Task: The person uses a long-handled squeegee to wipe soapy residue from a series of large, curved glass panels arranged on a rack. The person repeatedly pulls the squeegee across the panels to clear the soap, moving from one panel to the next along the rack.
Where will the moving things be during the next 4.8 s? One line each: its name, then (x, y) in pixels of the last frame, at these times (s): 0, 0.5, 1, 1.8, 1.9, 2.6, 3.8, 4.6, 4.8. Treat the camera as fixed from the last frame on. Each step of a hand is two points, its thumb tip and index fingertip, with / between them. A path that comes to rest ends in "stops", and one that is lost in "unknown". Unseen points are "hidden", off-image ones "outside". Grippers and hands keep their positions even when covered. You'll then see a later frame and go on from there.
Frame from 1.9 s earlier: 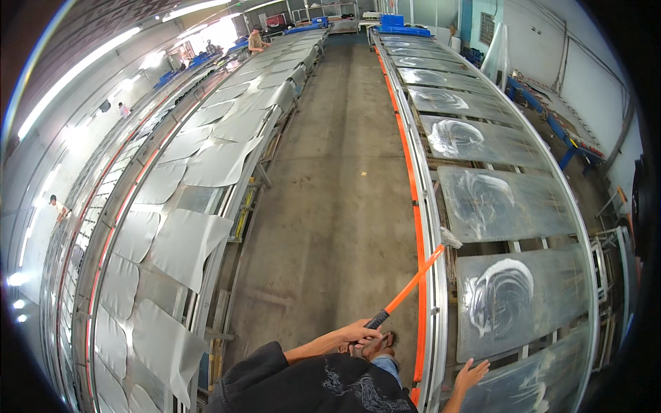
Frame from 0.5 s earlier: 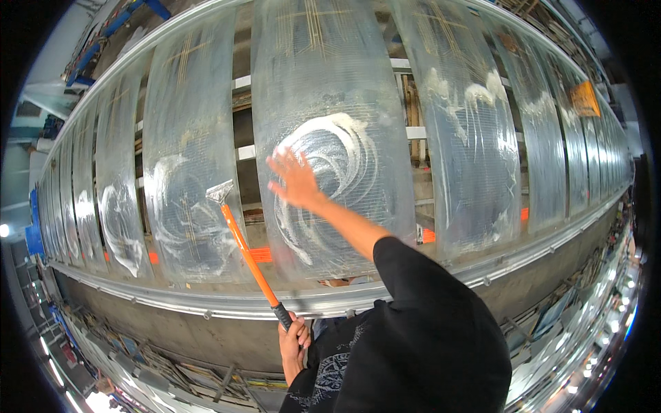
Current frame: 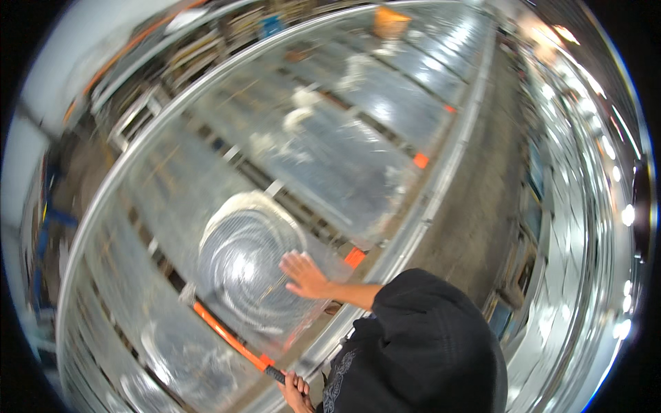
long orange-handled squeegee scraper: (239, 346) (270, 351) (273, 352) (293, 397) (293, 395) (201, 305) (212, 316) (236, 338) (210, 312)
left hand: (291, 372)/(287, 375) (305, 382)/(301, 384) (295, 385)/(291, 386) outside outside (203, 327)/(219, 329) (212, 337)/(231, 340) (248, 370)/(264, 375) (211, 334)/(228, 335)
right hand: (288, 283)/(282, 259) (328, 282)/(330, 260) (424, 366)/(427, 364) (288, 379)/(279, 377) (287, 383)/(283, 380) (180, 287)/(190, 283) (190, 293)/(200, 289) (212, 319)/(224, 317) (187, 289)/(196, 285)

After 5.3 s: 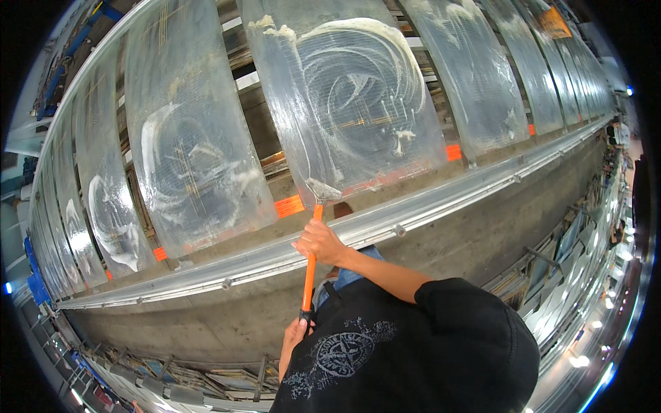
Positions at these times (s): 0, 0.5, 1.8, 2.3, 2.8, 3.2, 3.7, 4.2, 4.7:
long orange-handled squeegee scraper: (311, 268) (274, 135) (296, 145) (330, 259) (308, 104) (331, 263) (299, 163) (324, 268) (287, 113)
left hand: (302, 319)/(311, 323) (268, 162)/(288, 179) (285, 172)/(307, 185) (321, 307)/(331, 314) (299, 126)/(322, 140) (321, 311)/(332, 316) (297, 201)/(316, 215) (323, 314)/(330, 320) (284, 137)/(301, 155)
right hand: (295, 247)/(309, 249) (253, 94)/(269, 96) (282, 101)/(298, 105) (314, 226)/(327, 230) (289, 67)/(304, 72) (314, 236)/(328, 237) (278, 125)/(287, 127) (312, 246)/(319, 246) (270, 76)/(278, 77)

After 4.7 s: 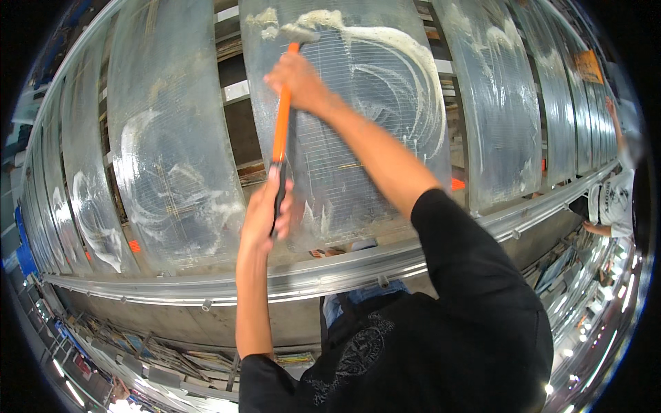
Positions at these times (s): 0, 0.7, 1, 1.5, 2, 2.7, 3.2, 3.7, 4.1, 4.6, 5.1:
long orange-handled squeegee scraper: (281, 134) (324, 272) (343, 126) (320, 290) (287, 230) (308, 304) (323, 177) (336, 287) (341, 185) (360, 232) (383, 243)
left hand: (273, 170)/(291, 191) (310, 317)/(315, 326) (333, 156)/(350, 181) (307, 334)/(316, 338) (256, 272)/(258, 284) (296, 340)/(304, 348) (319, 219)/(332, 239) (332, 329)/(339, 335) (336, 232)/(346, 257) (355, 281)/(364, 288) (384, 288)/(390, 293)
right hand: (268, 82)/(277, 84) (317, 238)/(325, 241) (328, 73)/(345, 83) (313, 263)/(319, 262) (292, 201)/(296, 200) (304, 273)/(309, 270) (302, 125)/(314, 125) (324, 256)/(334, 251) (318, 140)/(334, 141) (347, 183)/(359, 183) (368, 197)/(376, 197)

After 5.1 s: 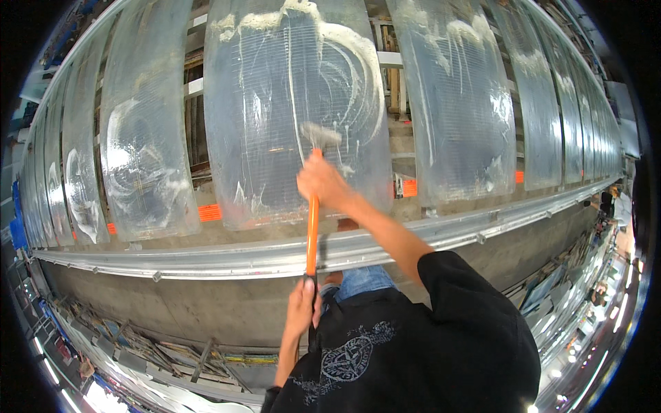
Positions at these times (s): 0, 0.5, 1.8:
long orange-handled squeegee scraper: (313, 234) (315, 149) (342, 269)
left hand: (309, 281)/(319, 288) (310, 181)/(325, 198) (331, 314)/(340, 320)
right hand: (303, 187)/(311, 189) (308, 95)/(319, 100) (333, 225)/(346, 228)

